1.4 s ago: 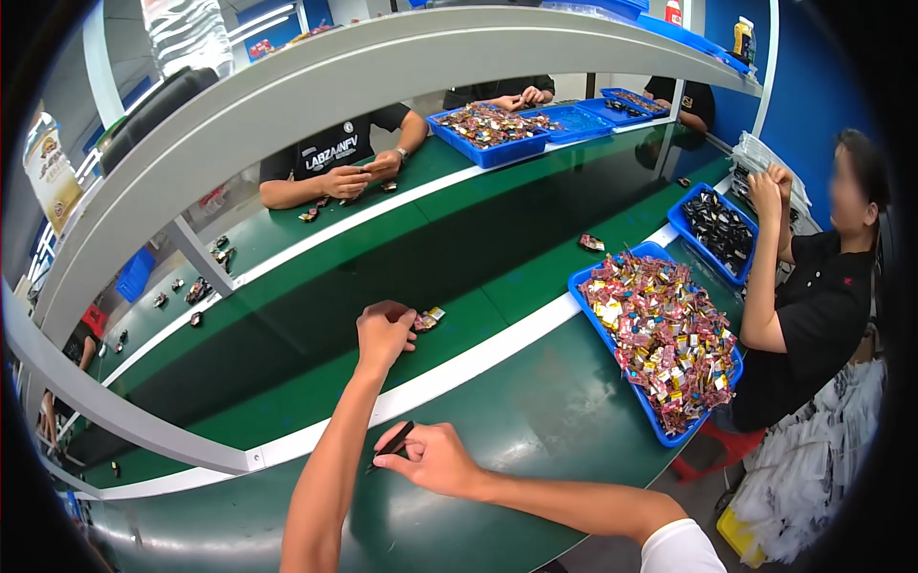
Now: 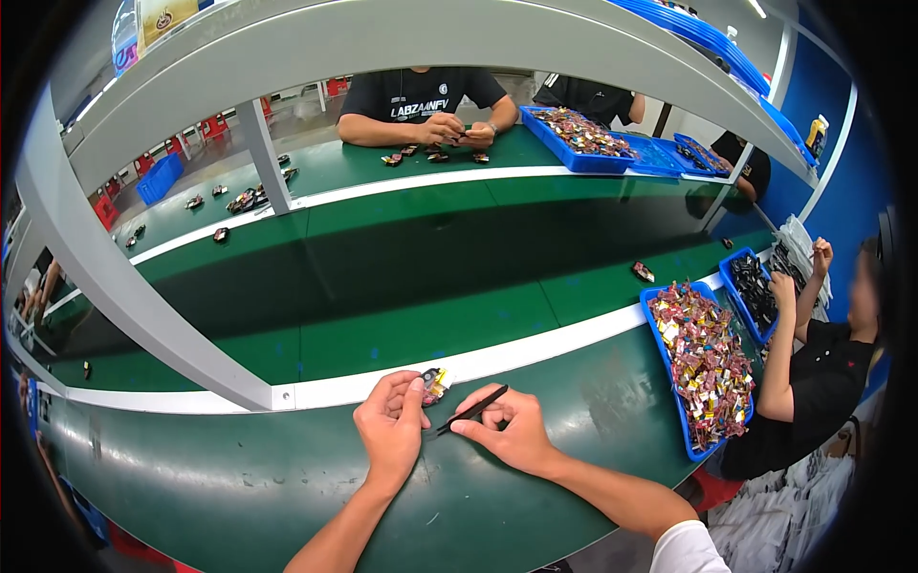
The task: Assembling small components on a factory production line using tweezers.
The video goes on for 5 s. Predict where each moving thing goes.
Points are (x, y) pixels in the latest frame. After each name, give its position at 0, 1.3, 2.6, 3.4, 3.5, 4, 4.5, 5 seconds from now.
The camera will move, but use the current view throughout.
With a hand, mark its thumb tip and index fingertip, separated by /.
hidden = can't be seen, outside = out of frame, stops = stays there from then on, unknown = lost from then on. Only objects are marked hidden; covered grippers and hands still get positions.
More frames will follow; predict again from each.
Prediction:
black tweezers: (470, 411) (499, 385) (496, 398) (494, 400) (495, 399) (493, 405) (491, 419) (490, 428)
small black electronic module with battery: (432, 384) (459, 394) (460, 400) stops
left hand: (419, 382)/(420, 378) (438, 391)/(439, 382) (439, 395)/(448, 387) (443, 397)/(450, 389) (441, 396)/(448, 388) (439, 393)/(447, 387) (443, 393)/(449, 385) (449, 401)/(449, 390)
right hand: (456, 425)/(462, 409) (483, 396)/(490, 385) (478, 404)/(487, 395) (475, 409)/(483, 399) (475, 406)/(485, 396) (472, 412)/(485, 413) (470, 418)/(479, 419) (470, 422)/(469, 424)

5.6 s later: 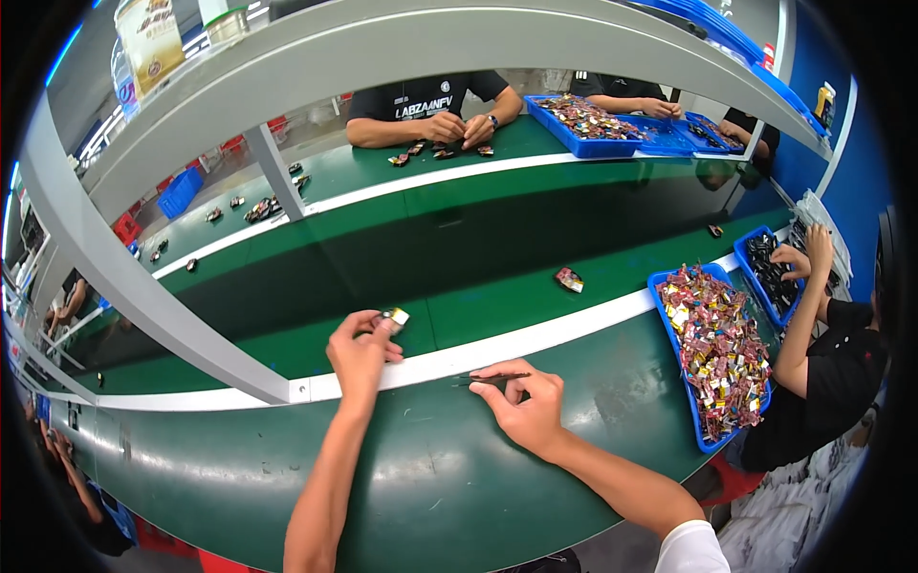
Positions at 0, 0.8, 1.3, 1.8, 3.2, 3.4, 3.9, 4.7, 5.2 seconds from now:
black tweezers: (495, 378) (479, 383) (479, 380) (501, 370) (509, 366) (509, 365) (507, 373) stops
small black electronic module with battery: (390, 321) (323, 328) stops
small black electronic module with battery: (569, 279) (564, 280) (539, 281) (447, 369) (457, 373) stops
left hand: (387, 323)/(384, 318) (536, 267)/(535, 266) (513, 279)/(508, 283) (436, 365)/(438, 360) (457, 373)/(457, 365) (456, 373)/(457, 366) (453, 371)/(456, 365) stops
right hand: (480, 384)/(489, 385) (466, 390)/(474, 380) (465, 385)/(475, 377) (483, 376)/(492, 364) (490, 375)/(497, 366) (490, 376)/(496, 366) (487, 380)/(495, 370) stops

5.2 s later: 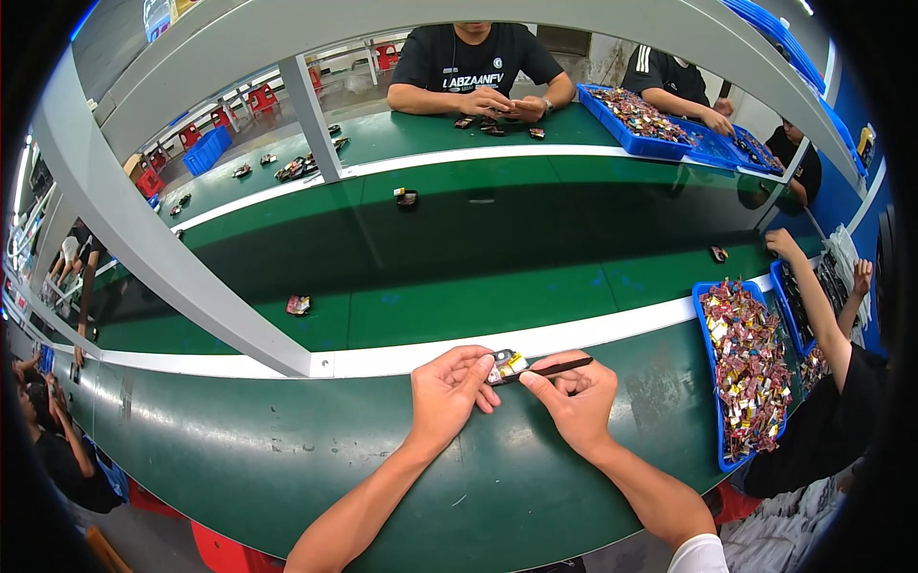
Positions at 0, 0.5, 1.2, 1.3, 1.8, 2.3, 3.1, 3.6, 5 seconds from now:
black tweezers: (548, 370) (542, 375) (530, 394) (542, 393) (545, 381) (545, 372) (548, 378) (549, 375) (542, 383)
small black electronic module with battery: (506, 367) (496, 367) (482, 377) (479, 380) (456, 396) (427, 288) (251, 329) stops
left hand: (488, 360)/(493, 354) (482, 355)/(490, 354) (498, 368)/(497, 358) (507, 368)/(505, 357) (506, 358)/(505, 353) (447, 275)/(434, 270) (513, 391)/(508, 386) (514, 387)/(508, 385) (511, 394)/(501, 387)
right hand: (528, 374)/(539, 367) (524, 380)/(530, 373) (518, 389)/(523, 391) (526, 388)/(530, 390) (528, 382)/(536, 379) (530, 374)/(538, 366) (535, 382)/(543, 376) (537, 379)/(544, 371) (527, 389)/(536, 381)

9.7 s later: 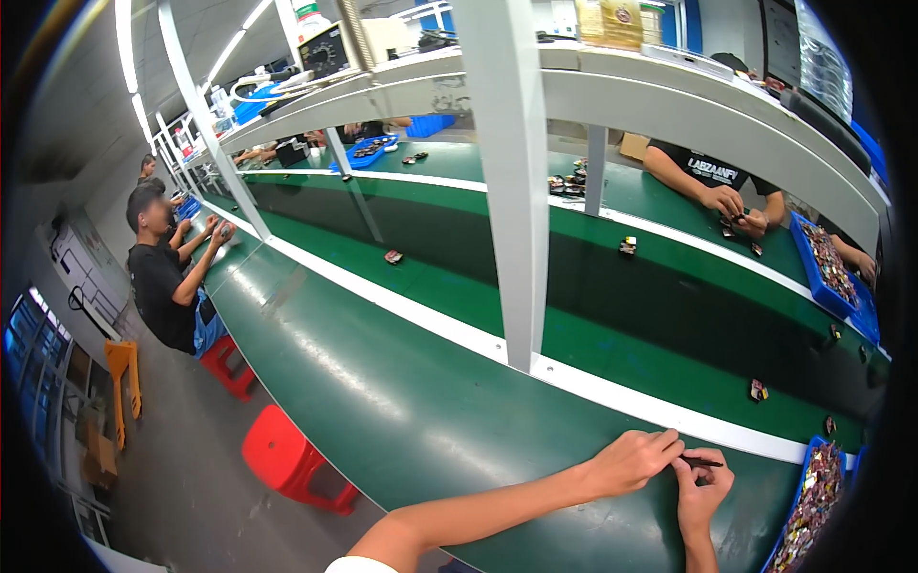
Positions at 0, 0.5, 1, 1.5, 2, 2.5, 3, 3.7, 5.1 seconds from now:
small black electronic module with battery: (757, 390) (757, 390) (757, 390) (757, 390) (757, 390) (757, 390) (733, 380) (729, 381) (713, 429)
left hand: (656, 459)/(670, 450) (656, 458)/(662, 452) (655, 456)/(659, 453) (655, 456)/(658, 453) (666, 460)/(666, 451) (665, 385)/(667, 385) (711, 368)/(711, 363) (684, 364)/(681, 363) (670, 431)/(669, 428)

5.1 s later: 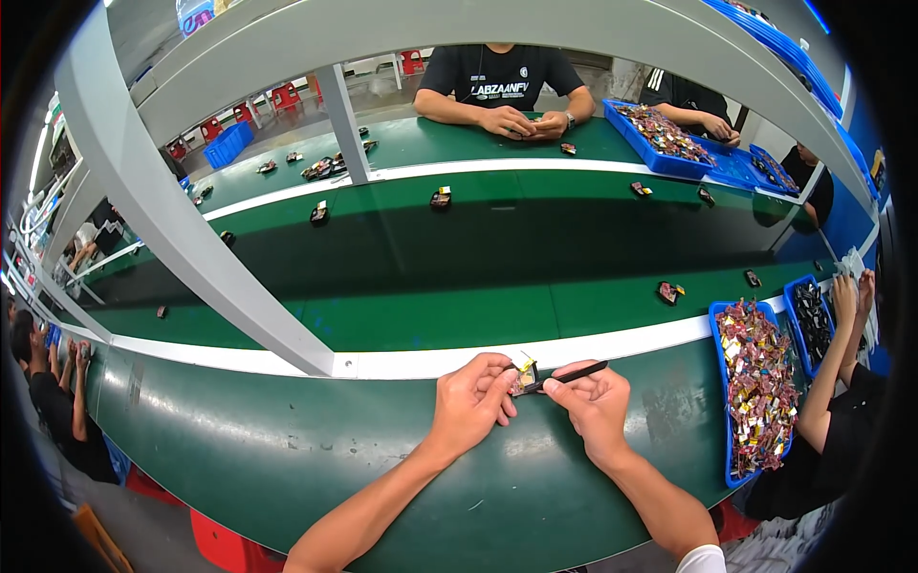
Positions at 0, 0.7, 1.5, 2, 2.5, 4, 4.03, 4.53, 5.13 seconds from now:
black tweezers: (565, 378) (571, 377) (572, 384) (568, 384) (569, 384) (561, 397) (561, 397) (556, 408) (550, 412)
right hand: (551, 384)/(559, 375) (556, 382)/(562, 375) (552, 386)/(562, 382) (549, 390)/(559, 386) (548, 388)/(558, 382) (544, 398)/(552, 391) (543, 398)/(552, 392) (540, 402)/(545, 403) (538, 407)/(540, 412)

